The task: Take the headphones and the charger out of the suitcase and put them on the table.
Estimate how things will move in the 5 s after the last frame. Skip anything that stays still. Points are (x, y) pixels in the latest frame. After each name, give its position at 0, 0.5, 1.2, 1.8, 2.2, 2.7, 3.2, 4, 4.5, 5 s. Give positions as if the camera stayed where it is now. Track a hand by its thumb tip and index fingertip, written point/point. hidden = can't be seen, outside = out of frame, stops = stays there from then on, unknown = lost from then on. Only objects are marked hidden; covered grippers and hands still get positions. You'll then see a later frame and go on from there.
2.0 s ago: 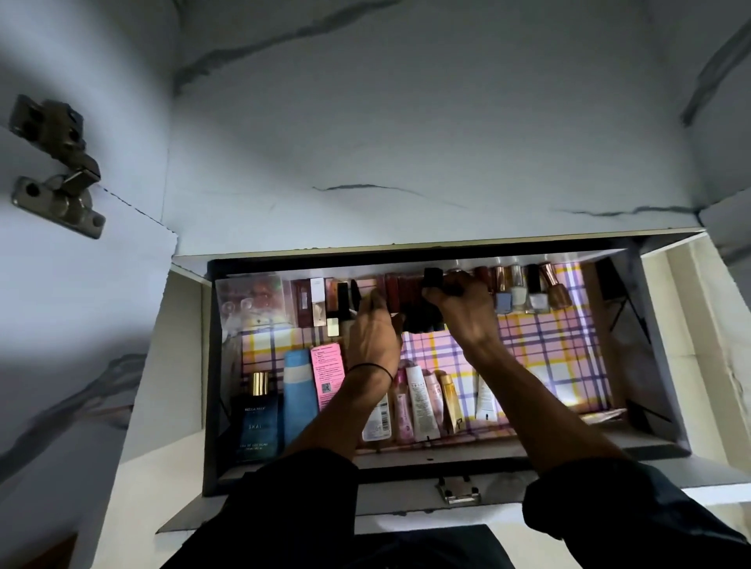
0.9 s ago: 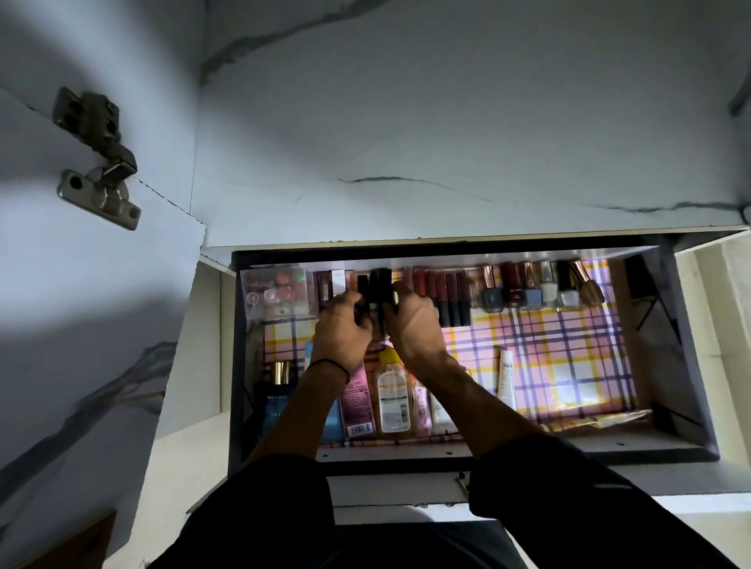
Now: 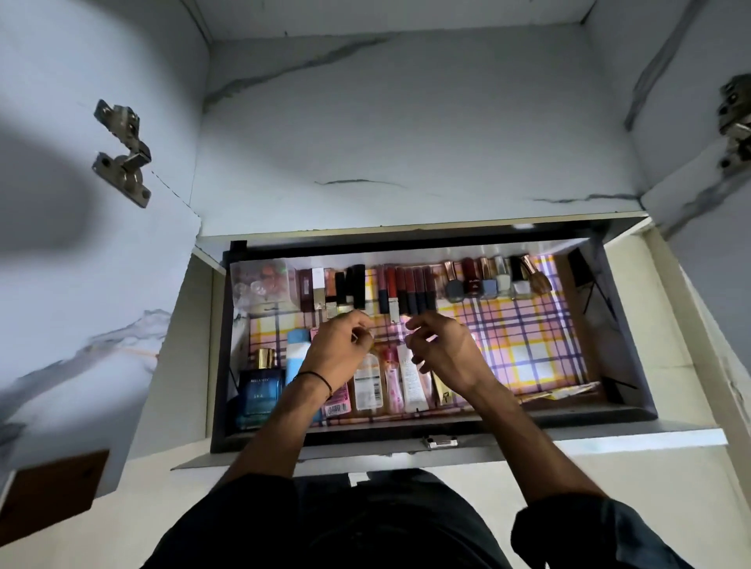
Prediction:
white drawer with plaid liner: (422, 352) (422, 352) (414, 305) (400, 250) (401, 249) (416, 260) stops
white marble-patterned cupboard door: (716, 235) (716, 235) (716, 235) (716, 235) (716, 235) (716, 235) (716, 235) outside outside hidden
left hand: (367, 332)/(372, 324) (386, 428)/(394, 416) (368, 366)/(358, 308) (353, 248)/(359, 180) (354, 243)/(360, 181) (450, 326)/(470, 305) outside outside (552, 17)/(559, 53) outside/(509, 56)
right hand: (411, 336)/(408, 328) (436, 421)/(432, 412) (432, 355)/(448, 309) (417, 237)/(442, 188) (418, 237)/(438, 192) (563, 343)/(576, 305) unknown

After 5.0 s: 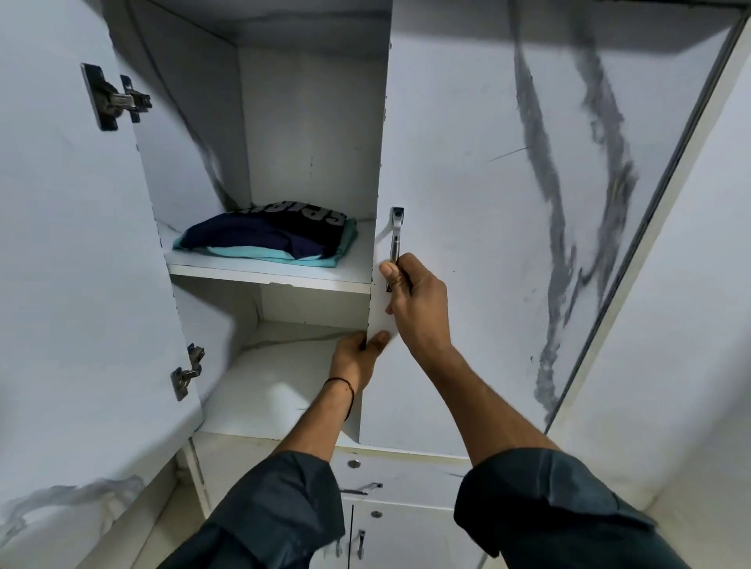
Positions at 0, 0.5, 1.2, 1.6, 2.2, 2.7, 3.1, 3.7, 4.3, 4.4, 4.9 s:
white marble-patterned cupboard door: (516, 223) (311, 375) (311, 375) (311, 375) (311, 375) (502, 283) (504, 316) (476, 264) (496, 241) (501, 237) (521, 240)
white marble-patterned cupboard door: (76, 270) (76, 270) outside outside (234, 266) (248, 255) (254, 267) (262, 250) (257, 232) (260, 238) (263, 253)
left hand: (385, 331)/(377, 355) (254, 422)/(264, 417) outside outside (287, 314)/(288, 313) (317, 294)/(322, 292) (318, 295)/(321, 297) (369, 273)/(346, 275) (371, 267)/(356, 268) (373, 266)/(355, 269) (317, 336)/(312, 322)
right hand: (383, 259)/(395, 285) (312, 368)/(323, 374) outside outside (388, 269)/(392, 267) (399, 244)/(382, 285) (422, 267)/(400, 318) (391, 236)/(378, 278) (384, 229)/(381, 269) (387, 229)/(382, 268) (370, 312)/(385, 314)

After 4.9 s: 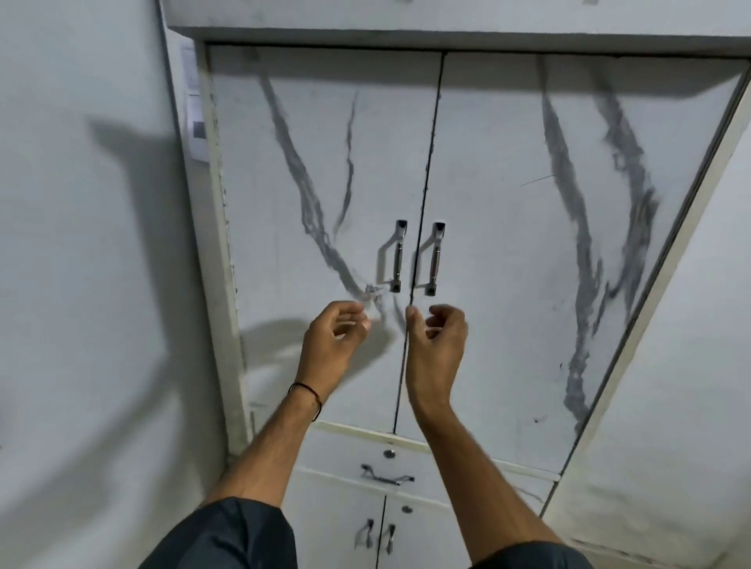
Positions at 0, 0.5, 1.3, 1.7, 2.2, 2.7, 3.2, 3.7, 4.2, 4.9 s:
left hand: (369, 324)/(365, 313) outside unknown
right hand: (413, 306)/(425, 310) outside unknown

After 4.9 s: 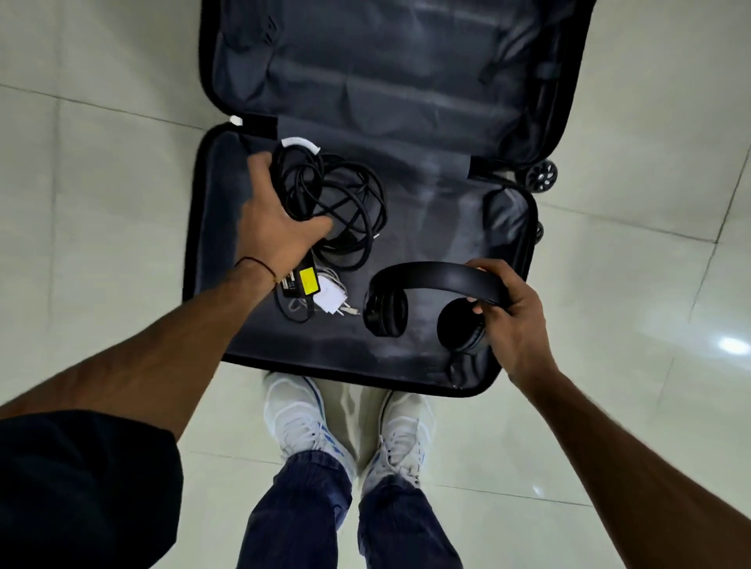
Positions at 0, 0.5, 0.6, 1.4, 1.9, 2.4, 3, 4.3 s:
black headphones: (432, 300) (398, 318) (390, 358) hidden hidden hidden hidden hidden
black laptop charger with coiled cable: (323, 217) (121, 251) outside hidden hidden hidden hidden hidden
left hand: (327, 217)/(284, 166) (78, 283)/outside outside unknown
right hand: (480, 315)/(460, 273) (507, 345)/(440, 253) (541, 400)/(454, 289) unknown

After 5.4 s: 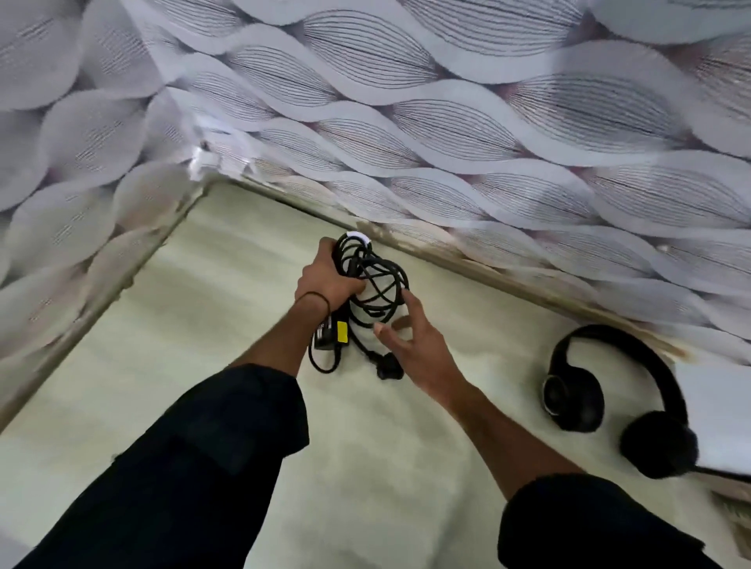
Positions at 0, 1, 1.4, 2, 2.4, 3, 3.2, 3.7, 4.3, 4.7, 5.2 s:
black laptop charger with coiled cable: (361, 291) (243, 225) (219, 233) stops
left hand: (363, 285)/(339, 252) (229, 226)/(214, 183) (207, 276)/(196, 255) outside unknown
right hand: (375, 323)/(399, 286) (257, 279)/(261, 262) (266, 294)/(265, 276) outside unknown

